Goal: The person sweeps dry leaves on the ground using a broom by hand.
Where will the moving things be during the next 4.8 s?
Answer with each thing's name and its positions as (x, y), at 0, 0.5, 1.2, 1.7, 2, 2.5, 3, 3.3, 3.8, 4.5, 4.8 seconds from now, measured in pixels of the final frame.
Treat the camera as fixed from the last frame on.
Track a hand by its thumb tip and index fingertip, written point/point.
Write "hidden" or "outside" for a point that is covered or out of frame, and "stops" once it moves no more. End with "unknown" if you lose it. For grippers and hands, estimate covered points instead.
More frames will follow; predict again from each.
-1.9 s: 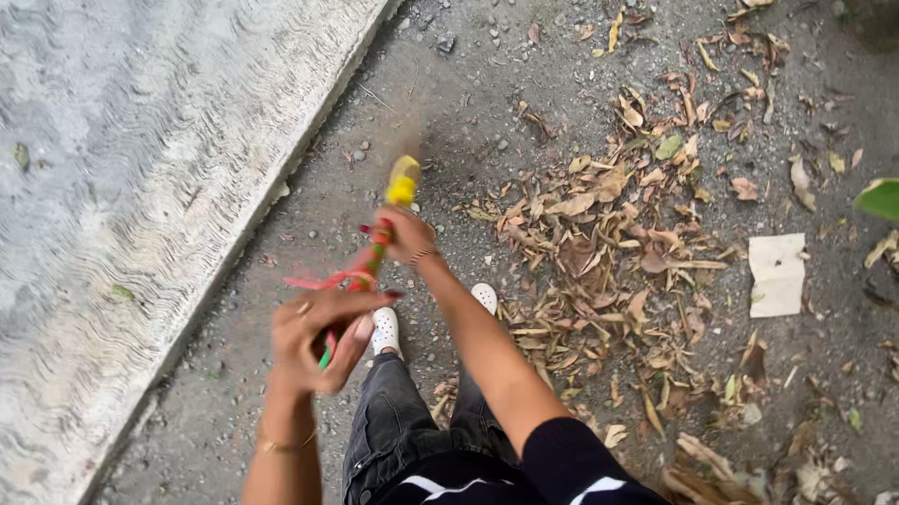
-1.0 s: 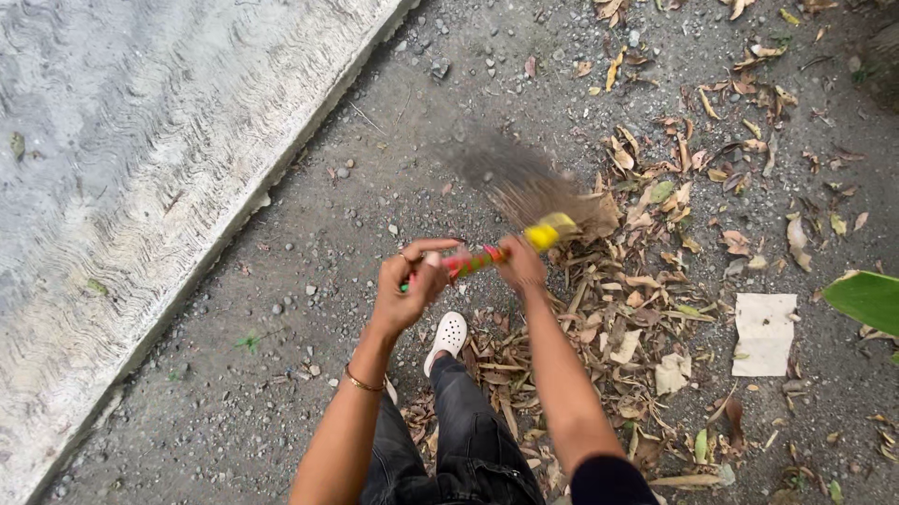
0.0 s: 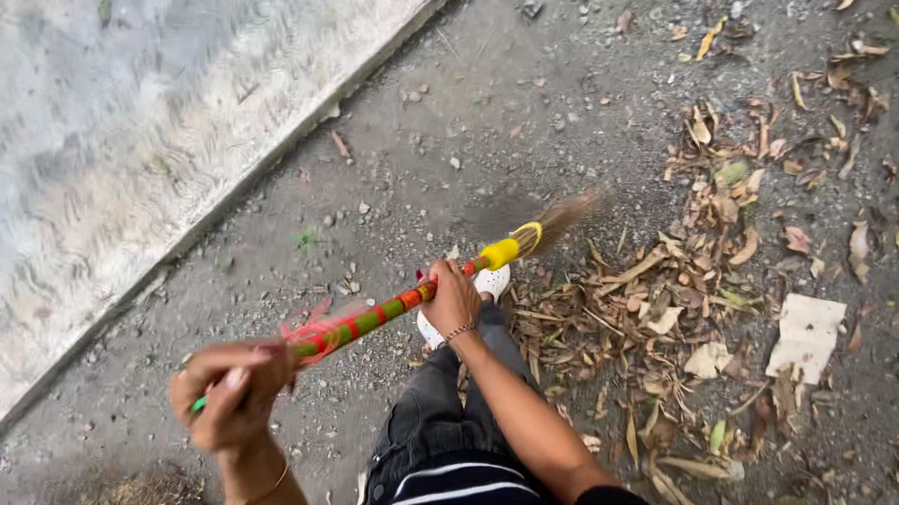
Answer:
stick broom with red and green handle: (428, 290) (297, 253) (232, 346) outside (298, 453) (404, 361) (479, 387) (501, 327) (450, 381) (630, 346) (627, 237)
pile of dry leaves: (646, 309) (649, 290) (649, 290) (649, 290) (649, 290) (649, 290) (649, 290) (649, 290) (649, 290) (771, 389) (656, 288)
left hand: (238, 387)/(260, 364) (287, 349)/(296, 330) (85, 460)/(87, 434) outside outside (412, 476)/(418, 462) outside (469, 414)/(478, 389) outside (520, 398)/(539, 376) (591, 349)/(611, 324)
right hand: (422, 288)/(431, 279) (298, 241)/(302, 241) (268, 330)/(270, 319) (227, 492)/(234, 478) (332, 428)/(328, 416) (403, 327)/(405, 323) (457, 342)/(475, 341) (485, 310)/(493, 302) (427, 351)/(438, 345) (596, 321)/(604, 313) (564, 232)/(575, 221)

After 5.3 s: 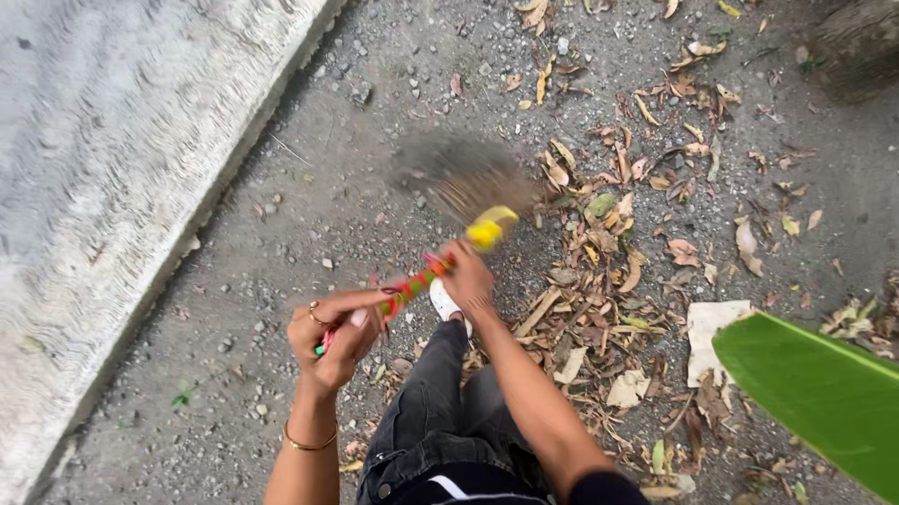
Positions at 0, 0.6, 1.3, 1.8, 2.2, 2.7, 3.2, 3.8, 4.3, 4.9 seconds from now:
stick broom with red and green handle: (441, 265) (435, 110) outside outside outside (594, 7) (646, 196) (660, 67) (792, 24) outside
pile of dry leaves: (583, 323) (583, 323) (583, 323) outside (752, 58) (739, 110) (758, 207) outside outside outside
off-white sheet of paper: (711, 341) (711, 341) (711, 341) (711, 341) (711, 341) (711, 341) (852, 240) (780, 297) (780, 297) hidden
left hand: (361, 312)/(377, 295) (404, 170)/(408, 156) outside outside outside (587, 73)/(562, 90) (559, 118)/(578, 109) (660, 4)/outside outside outside
right hand: (441, 267)/(445, 257) (413, 126)/(424, 119) outside (593, 10)/(605, 3) (602, 47)/(607, 35) (541, 43)/(554, 42) (611, 222)/(620, 226) (601, 111)/(612, 107) (714, 96)/(719, 95) outside

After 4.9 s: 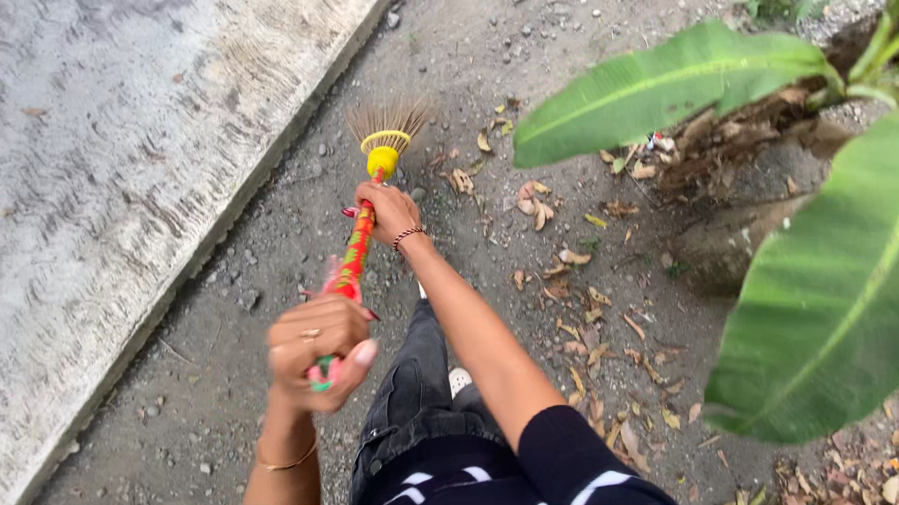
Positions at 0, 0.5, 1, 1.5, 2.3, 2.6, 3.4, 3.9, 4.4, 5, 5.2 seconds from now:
stick broom with red and green handle: (365, 217) (413, 134) (471, 108) (564, 88) (679, 116) (655, 142) (646, 144) (678, 126) (626, 194) (573, 150) (558, 185)
pile of dry leaves: (604, 400) (586, 129) (621, 344) (621, 344) (621, 344) (621, 344) (621, 344) (621, 344) (667, 309) (774, 241) (772, 235)
left hand: (370, 338)/(350, 357) (184, 61)/(192, 105) (414, 37)/(400, 67) (563, 130)/(554, 131) (717, 198)/(692, 200) (675, 127)/(662, 152) (672, 79)/(681, 84) (673, 89)/(670, 100) (578, 82)/(596, 90) (544, 80)/(560, 67) (444, 95)/(472, 91)
right hand: (363, 222)/(367, 207) (417, 189)/(420, 179) (465, 153)/(470, 145) (542, 109)/(540, 107) (622, 140)/(627, 130) (637, 140)/(628, 149) (607, 162)/(614, 166) (613, 141)/(629, 154) (569, 219)/(588, 225) (532, 171)/(540, 170) (513, 211)/(525, 214)

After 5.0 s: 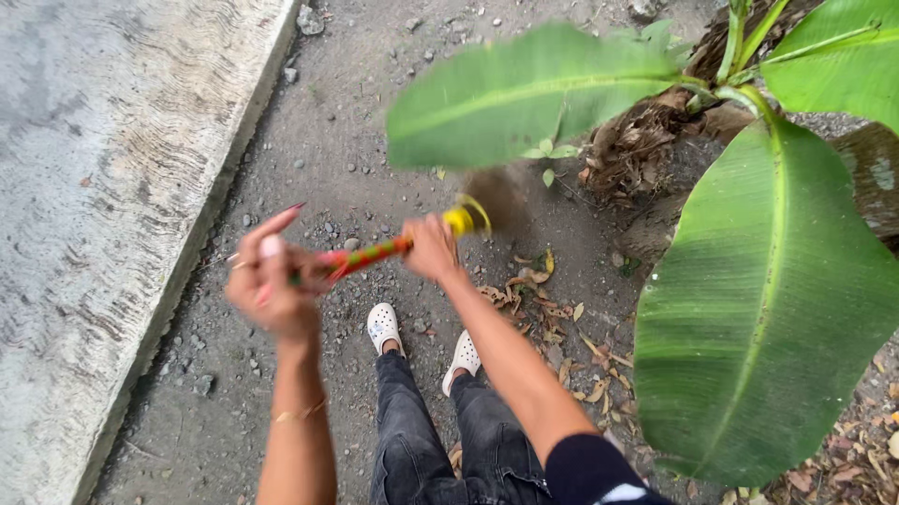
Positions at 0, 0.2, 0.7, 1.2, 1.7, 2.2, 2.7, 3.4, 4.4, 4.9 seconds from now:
stick broom with red and green handle: (403, 244) (364, 310) (345, 269) (366, 296) (476, 384) (519, 392) (336, 462) outside outside outside
pile of dry leaves: (569, 358) (552, 364) (542, 386) (542, 386) (619, 489) (621, 500) (608, 452) (608, 452) (608, 452) outside
left hand: (276, 239)/(295, 218) (42, 371)/(107, 336) (179, 315)/(193, 290) (232, 390)/(254, 358) (264, 408)/(307, 383) (443, 370)/(465, 363) outside outside outside outside
right hand: (400, 247)/(408, 245) (369, 309)/(381, 310) (355, 269)/(356, 267) (365, 285)/(372, 280) (469, 370)/(482, 363) (517, 384)/(520, 381) (335, 412)/(348, 411) outside outside outside

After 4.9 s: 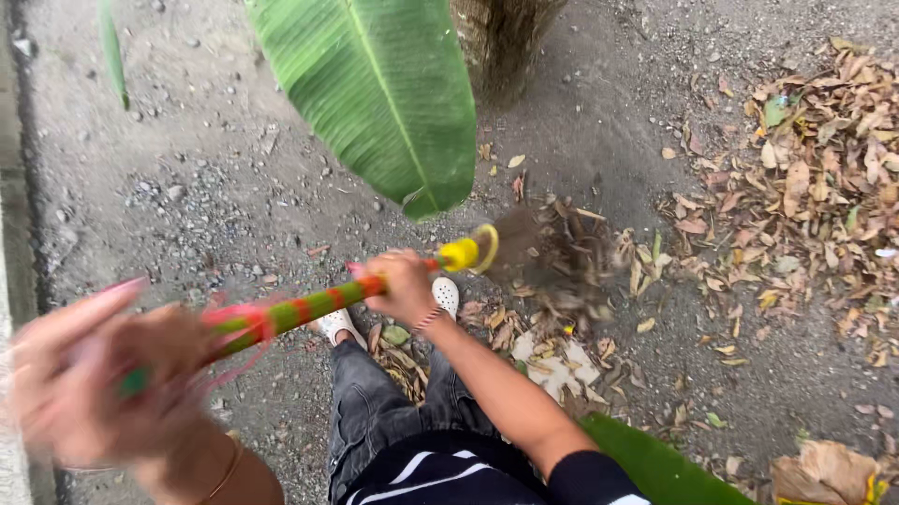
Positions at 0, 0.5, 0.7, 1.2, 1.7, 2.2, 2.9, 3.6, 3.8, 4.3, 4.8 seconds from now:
stick broom with red and green handle: (369, 286) (429, 181) (471, 226) (463, 208) (627, 228) (684, 272) (611, 335) (395, 449) (340, 457) (276, 337) (452, 329)
pile of dry leaves: (569, 274) (624, 228) (635, 262) (716, 279) (655, 300) (625, 308) (625, 308) (625, 308) (625, 308) (625, 308) (668, 398)
off-white sheet of paper: (559, 366) (559, 366) (559, 366) (559, 366) (559, 366) (559, 366) (559, 366) (559, 366) (559, 366) (559, 366) (608, 450)
left hand: (170, 352)/(180, 310) (388, 203)/(404, 176) (327, 196)/(348, 166) (497, 210)/(516, 183) (617, 121)/(638, 95) outside (690, 323)/(682, 325) (505, 503)/(460, 473) (343, 454)/(329, 434) (563, 388)/(557, 401) (589, 424)/(572, 423)
right hand: (365, 289)/(370, 281) (421, 194)/(424, 184) (462, 230)/(473, 223) (419, 225)/(428, 221) (572, 230)/(585, 232) (614, 255)/(616, 264) (584, 298)/(586, 307) (373, 403)/(372, 422) (327, 424)/(341, 422) (300, 329)/(292, 324) (450, 317)/(444, 330)

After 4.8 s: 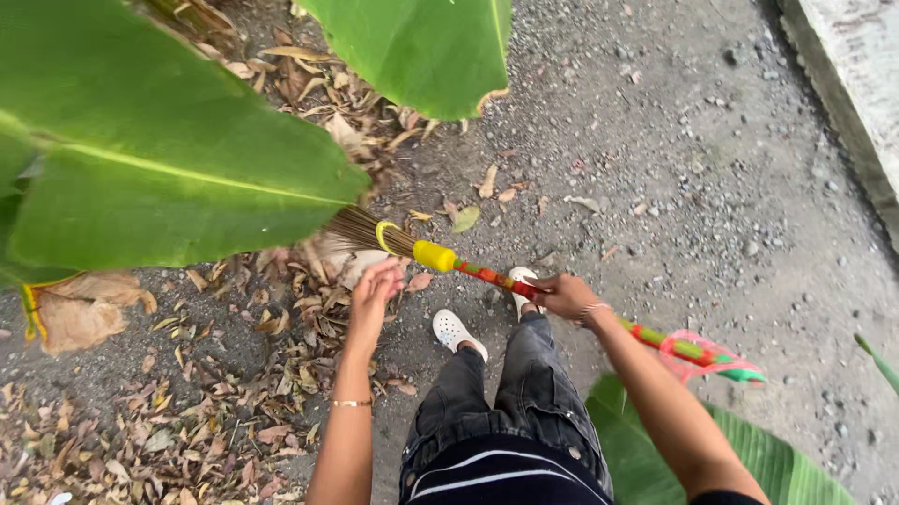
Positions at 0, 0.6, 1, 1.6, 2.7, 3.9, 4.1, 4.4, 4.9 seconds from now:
stick broom with red and green handle: (523, 289) (533, 328) (624, 374) (610, 413) (653, 417) (522, 469) outside outside (517, 473)
pile of dry leaves: (295, 316) (247, 400) stops
off-white sheet of paper: (354, 262) (363, 254) (359, 255) (375, 265) (322, 323) (333, 314) stops
left hand: (386, 280)/(395, 268) (383, 285)/(392, 274) (408, 264)/(418, 254) (420, 271)/(430, 263) (377, 378)/(387, 366) (341, 363)/(354, 354) (357, 356)/(371, 348) (363, 362)/(376, 354) (344, 353)/(357, 343)
right hand: (533, 301)/(527, 282) (543, 330)/(542, 326) (633, 390)/(627, 374) (616, 430)/(616, 403) (651, 433)/(651, 416) (518, 482)/(527, 456) outside outside (514, 494)/(523, 463)

